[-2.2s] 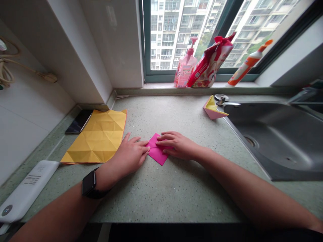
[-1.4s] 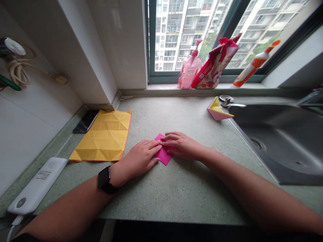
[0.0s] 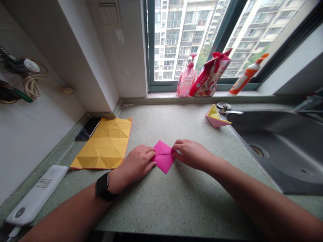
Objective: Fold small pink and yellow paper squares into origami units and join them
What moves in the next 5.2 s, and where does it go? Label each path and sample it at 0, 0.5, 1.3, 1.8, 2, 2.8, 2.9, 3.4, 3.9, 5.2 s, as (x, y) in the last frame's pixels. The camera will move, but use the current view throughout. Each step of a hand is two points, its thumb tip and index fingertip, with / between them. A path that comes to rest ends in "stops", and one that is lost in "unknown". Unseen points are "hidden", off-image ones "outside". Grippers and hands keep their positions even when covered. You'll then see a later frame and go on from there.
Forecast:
bright pink origami paper: (164, 156) (164, 157) (163, 156) (161, 148) (156, 135) (161, 147) (161, 149) stops
left hand: (155, 163)/(156, 158) (157, 167)/(157, 159) (157, 163)/(158, 157) (155, 148)/(155, 141) (152, 144)/(153, 137) (151, 152)/(155, 140) (149, 154)/(158, 145) (156, 160)/(161, 157) (156, 155)/(158, 159) (156, 153)/(159, 148)
right hand: (174, 154)/(173, 156) (174, 149)/(170, 146) (170, 154)/(164, 145) (170, 147)/(165, 133) (167, 151)/(163, 132) (172, 145)/(171, 149) (171, 147)/(170, 151) (167, 158)/(163, 156) (168, 154)/(167, 156) (166, 149)/(170, 153)

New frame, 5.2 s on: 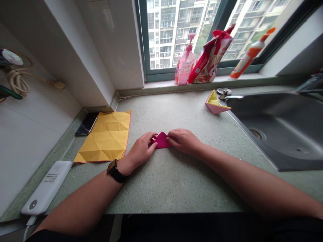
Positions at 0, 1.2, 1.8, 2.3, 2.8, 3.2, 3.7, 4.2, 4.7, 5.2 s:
left hand: (156, 143)/(160, 138) (165, 156)/(169, 147) (170, 157)/(172, 146) (160, 153)/(163, 151) (153, 151)/(150, 155) (157, 147)/(158, 144) (161, 155)/(165, 150) (159, 156)/(163, 151) (158, 151)/(161, 149) (156, 145)/(158, 144)
right hand: (166, 139)/(170, 142) (167, 138)/(165, 140) (170, 140)/(165, 140) (164, 144)/(165, 140) (168, 145)/(165, 140) (168, 145)/(166, 139) (164, 147)/(164, 139) (175, 146)/(167, 127) (172, 148)/(164, 136) (169, 140)/(165, 141)

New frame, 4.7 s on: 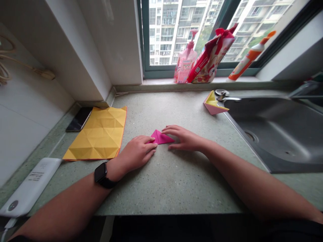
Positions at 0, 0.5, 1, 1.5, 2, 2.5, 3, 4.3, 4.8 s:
bright pink origami paper: (160, 138) (157, 137) (157, 137) (157, 139) (158, 136) (157, 133) (159, 140) (160, 148) (158, 135)
left hand: (154, 151)/(157, 148) (152, 144)/(154, 143) (150, 140)/(154, 134) (154, 138)/(154, 133) (152, 134)/(153, 131) (150, 136)/(154, 131) (156, 142)/(152, 135) (158, 148)/(157, 149) (156, 142)/(153, 128)
right hand: (168, 147)/(160, 135) (165, 139)/(162, 140) (166, 138)/(161, 136) (164, 139)/(161, 124) (164, 134)/(161, 129) (166, 131)/(160, 129) (163, 138)/(163, 136) (161, 147)/(162, 149) (163, 136)/(160, 128)

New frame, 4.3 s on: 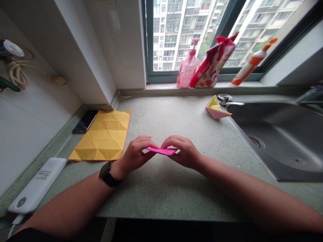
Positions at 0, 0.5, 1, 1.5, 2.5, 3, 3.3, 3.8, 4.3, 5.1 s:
bright pink origami paper: (162, 151) (160, 138) (163, 144) (164, 147) (162, 147) (163, 145) (163, 146) (159, 142) (163, 145) (160, 142)
left hand: (160, 151)/(159, 152) (158, 145)/(156, 132) (160, 153)/(161, 138) (161, 149)/(165, 139) (163, 153)/(164, 140) (163, 153)/(167, 147) (162, 152)/(171, 143) (177, 170)/(181, 166) (165, 153)/(164, 144) (159, 147)/(161, 140)
right hand: (163, 150)/(163, 152) (165, 139)/(163, 131) (167, 142)/(163, 134) (166, 142)/(161, 138) (163, 148)/(161, 139) (162, 146)/(161, 134) (162, 145)/(160, 133) (164, 144)/(159, 133) (164, 141)/(160, 136) (165, 141)/(161, 137)

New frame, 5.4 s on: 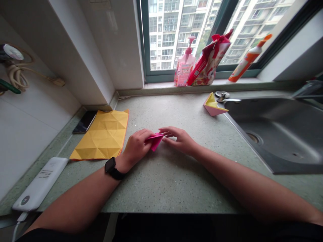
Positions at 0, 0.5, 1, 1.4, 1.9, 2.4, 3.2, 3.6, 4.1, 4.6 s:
bright pink origami paper: (156, 140) (158, 138) (158, 139) (158, 138) (159, 138) (164, 130) (164, 126) (159, 135) (159, 137) (157, 140)
left hand: (153, 140)/(157, 139) (154, 143)/(164, 137) (156, 140)/(157, 132) (158, 142)/(159, 142) (157, 140)/(155, 143) (150, 133)/(148, 136) (155, 141)/(153, 130) (155, 142)/(155, 140) (152, 140)/(154, 135) (154, 139)/(154, 133)
right hand: (162, 139)/(158, 132) (161, 138)/(159, 126) (165, 137)/(160, 134) (162, 141)/(157, 142) (164, 139)/(162, 141) (179, 119)/(178, 120) (180, 118)/(181, 120) (172, 130)/(170, 131) (164, 137)/(164, 136) (164, 135)/(163, 134)

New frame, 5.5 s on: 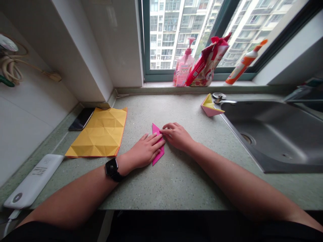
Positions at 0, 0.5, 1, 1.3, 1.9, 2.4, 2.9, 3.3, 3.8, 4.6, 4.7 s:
bright pink origami paper: (158, 143) (158, 144) (158, 143) (157, 139) (158, 145) (158, 142) (159, 143) (160, 144) (161, 139) (164, 136) (164, 137)
left hand: (159, 151)/(166, 142) (160, 151)/(165, 140) (161, 156)/(165, 144) (161, 165)/(167, 150) (160, 153)/(164, 137) (162, 156)/(162, 139) (161, 159)/(164, 143) (162, 164)/(165, 138) (156, 152)/(169, 148) (151, 141)/(158, 134) (152, 141)/(156, 138)
right hand: (163, 134)/(158, 134) (163, 130)/(153, 127) (157, 130)/(152, 126) (157, 130)/(152, 126) (157, 131)/(152, 126) (157, 130)/(152, 126) (160, 130)/(155, 127) (162, 127)/(153, 122) (163, 132)/(159, 134) (169, 134)/(168, 136) (169, 135)/(169, 137)

